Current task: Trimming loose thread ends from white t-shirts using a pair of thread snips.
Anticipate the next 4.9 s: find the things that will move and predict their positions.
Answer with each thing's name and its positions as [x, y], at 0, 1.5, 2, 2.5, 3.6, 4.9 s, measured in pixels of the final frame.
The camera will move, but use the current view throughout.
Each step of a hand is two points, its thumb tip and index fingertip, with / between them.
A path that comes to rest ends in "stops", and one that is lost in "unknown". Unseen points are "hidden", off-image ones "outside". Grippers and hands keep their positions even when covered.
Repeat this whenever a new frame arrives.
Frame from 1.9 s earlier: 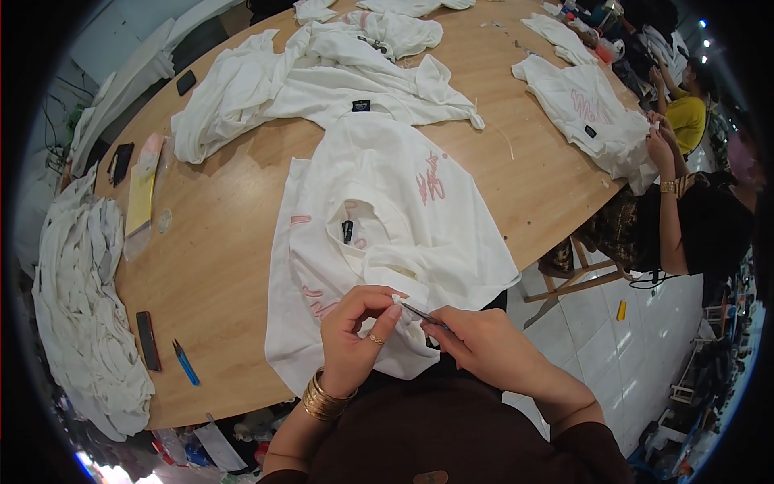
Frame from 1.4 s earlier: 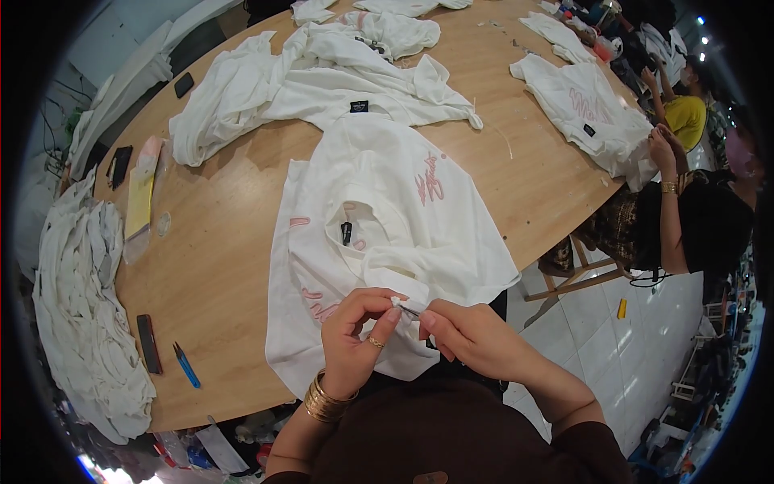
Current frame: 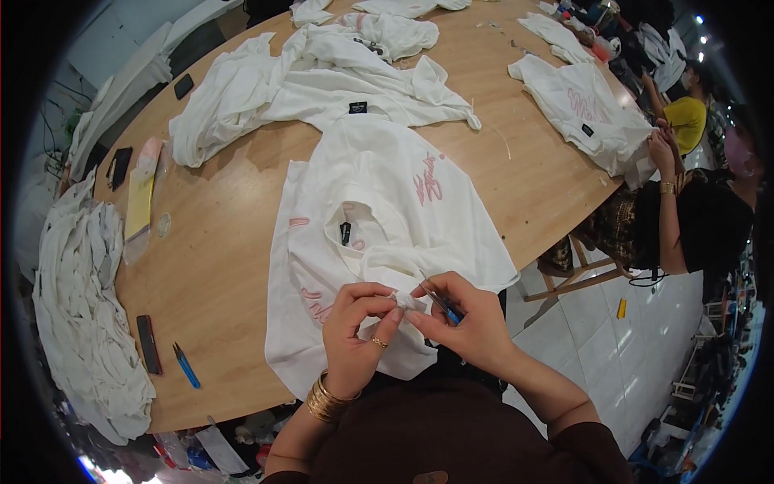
blue-handled thread snips: [446, 307] [450, 310] [453, 309] [458, 300] [452, 328] [474, 280]
left hand: [398, 313]/[395, 306] [408, 314]/[398, 315] [412, 323]/[401, 294] [413, 331]/[423, 313] [420, 326]/[426, 291] [414, 327]/[411, 290]
right hand: [416, 309]/[425, 301] [422, 317]/[437, 292] [423, 314]/[426, 303] [432, 303]/[434, 295] [444, 337]/[452, 333] [444, 293]/[452, 290]

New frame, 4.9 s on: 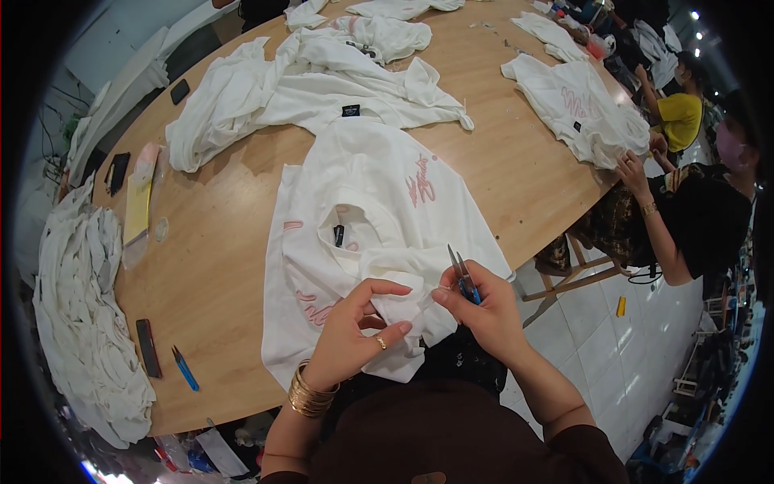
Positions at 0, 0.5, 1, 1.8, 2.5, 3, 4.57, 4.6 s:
blue-handled thread snips: [464, 281] [466, 293] [445, 322] [433, 316] [450, 308] [449, 307] [434, 319] [434, 319]
left hand: [405, 328]/[402, 292] [419, 305]/[413, 297] [417, 298]/[410, 302] [419, 300]/[411, 306] [419, 287]/[416, 297] [402, 269]/[401, 273] [406, 297]/[413, 293] [407, 297]/[413, 294]
right hand: [435, 294]/[443, 291] [440, 298]/[444, 295] [451, 308]/[453, 339] [436, 314]/[448, 343] [417, 320]/[431, 314] [419, 319]/[430, 312] [439, 317]/[452, 331] [439, 318]/[452, 331]

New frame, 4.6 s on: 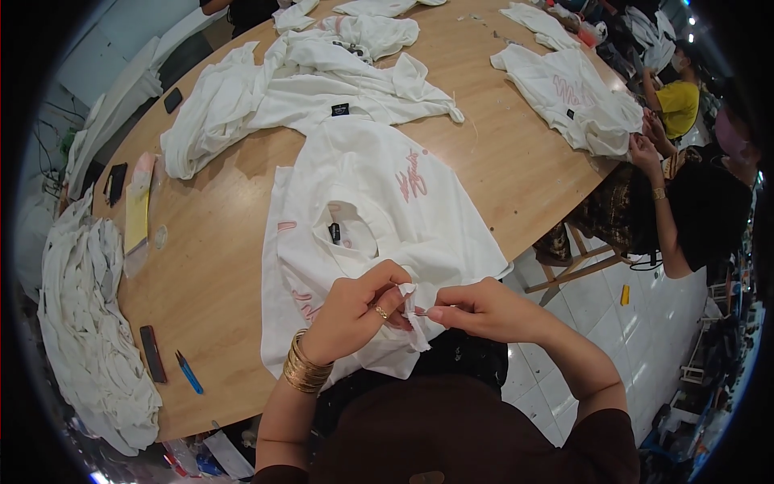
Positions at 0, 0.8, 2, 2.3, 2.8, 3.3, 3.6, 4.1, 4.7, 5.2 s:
blue-handled thread snips: [427, 313] [421, 318] [431, 296] [423, 282] [426, 277] [427, 270] [424, 270] [418, 321] [412, 317] [407, 319]
left hand: [398, 293]/[405, 289] [406, 295]/[409, 292] [393, 282]/[391, 280] [400, 311]/[380, 306] [393, 325]/[378, 324] [392, 323]/[379, 319] [389, 327]/[378, 328] [387, 324]/[376, 326] [388, 328]/[378, 328] [391, 330]/[381, 329]
right hand: [430, 312]/[446, 325] [427, 318]/[445, 326] [400, 300]/[410, 291] [396, 294]/[407, 294] [399, 288]/[409, 287] [400, 284]/[407, 288] [399, 285]/[402, 284] [419, 315]/[418, 327] [416, 314]/[418, 333] [410, 318]/[421, 338]

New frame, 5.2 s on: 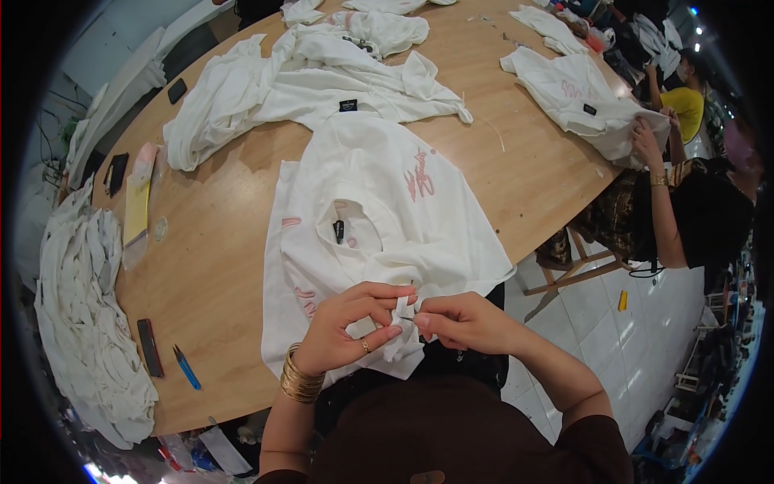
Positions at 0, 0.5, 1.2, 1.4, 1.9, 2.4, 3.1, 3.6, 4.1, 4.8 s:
blue-handled thread snips: [414, 319] [410, 320] [451, 270] [444, 274] [440, 272] [421, 314] [420, 315] [421, 310] [416, 314] [461, 263]
left hand: [398, 331]/[387, 330] [399, 336]/[387, 333] [392, 323]/[379, 321] [403, 320]/[391, 311] [398, 317]/[386, 317] [397, 316]/[383, 317] [400, 318]/[383, 321] [401, 319]/[387, 322] [403, 326]/[390, 325] [393, 319]/[377, 319]
right hand: [417, 319]/[426, 339] [412, 317]/[421, 337] [415, 279]/[422, 281] [411, 286]/[418, 287] [409, 290]/[410, 287] [424, 319]/[425, 324] [424, 307]/[421, 331] [427, 304]/[433, 333] [421, 306]/[430, 335] [426, 265]/[437, 268]

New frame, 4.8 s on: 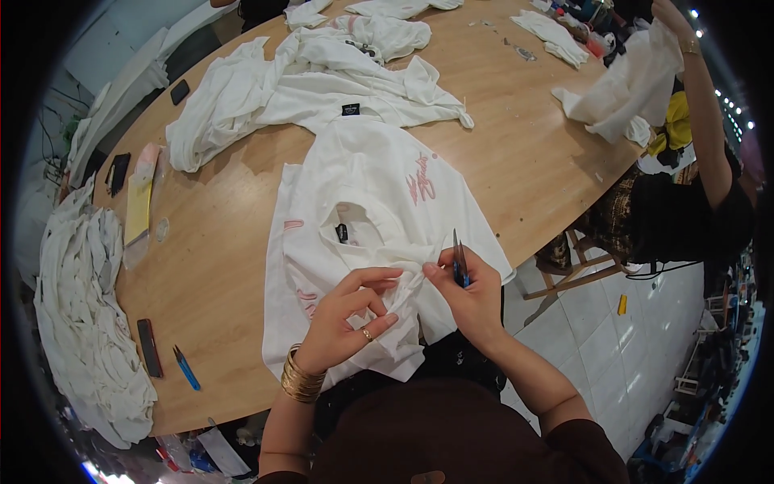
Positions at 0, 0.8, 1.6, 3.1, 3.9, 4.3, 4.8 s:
blue-handled thread snips: [461, 265] [447, 266] [427, 315] [431, 321] [446, 271] [450, 263] [421, 313]
left hand: [394, 320]/[378, 320] [405, 315]/[391, 314] [406, 322]/[393, 322] [405, 326]/[388, 326] [396, 306]/[380, 304] [404, 311]/[387, 311] [398, 310]/[389, 307]
right hand: [427, 266]/[438, 270] [420, 276]/[422, 283] [430, 308]/[435, 340] [422, 309]/[432, 339] [414, 273]/[430, 277] [423, 270]/[431, 279] [427, 317]/[422, 323]

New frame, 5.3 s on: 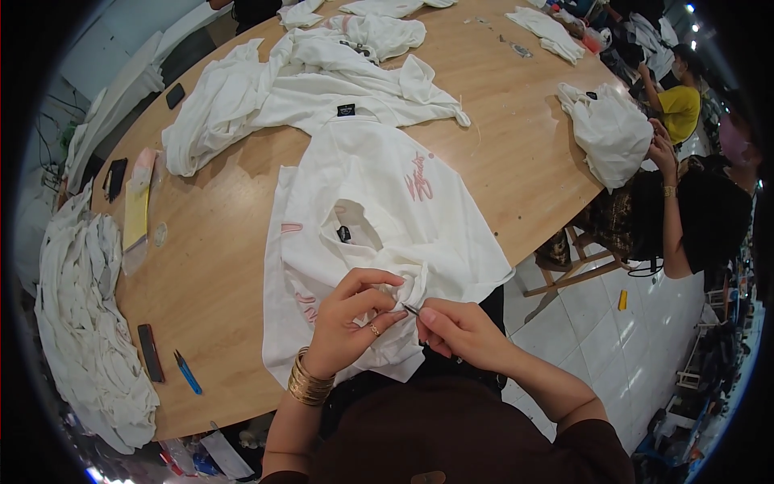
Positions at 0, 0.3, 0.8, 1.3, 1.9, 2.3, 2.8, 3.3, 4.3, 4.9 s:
blue-handled thread snips: [417, 312] [429, 303] [450, 288] [477, 283] [486, 249] [424, 326] [495, 325] [502, 319] [485, 276] [479, 304]
left hand: [399, 315]/[388, 312] [400, 314]/[390, 311] [390, 280]/[378, 269] [389, 257]/[378, 259] [271, 229]/[286, 231] [305, 302]/[283, 291] [394, 354]/[398, 345] [449, 351]/[451, 351] [393, 293]/[415, 284] [404, 300]/[405, 283]
right hand: [420, 312]/[423, 337] [429, 294]/[430, 313] [416, 294]/[420, 296] [446, 281]/[446, 282] [453, 248]/[444, 250] [403, 320]/[403, 309] [475, 321]/[486, 319] [482, 314]/[487, 328] [463, 260]/[466, 272] [435, 299]/[448, 290]

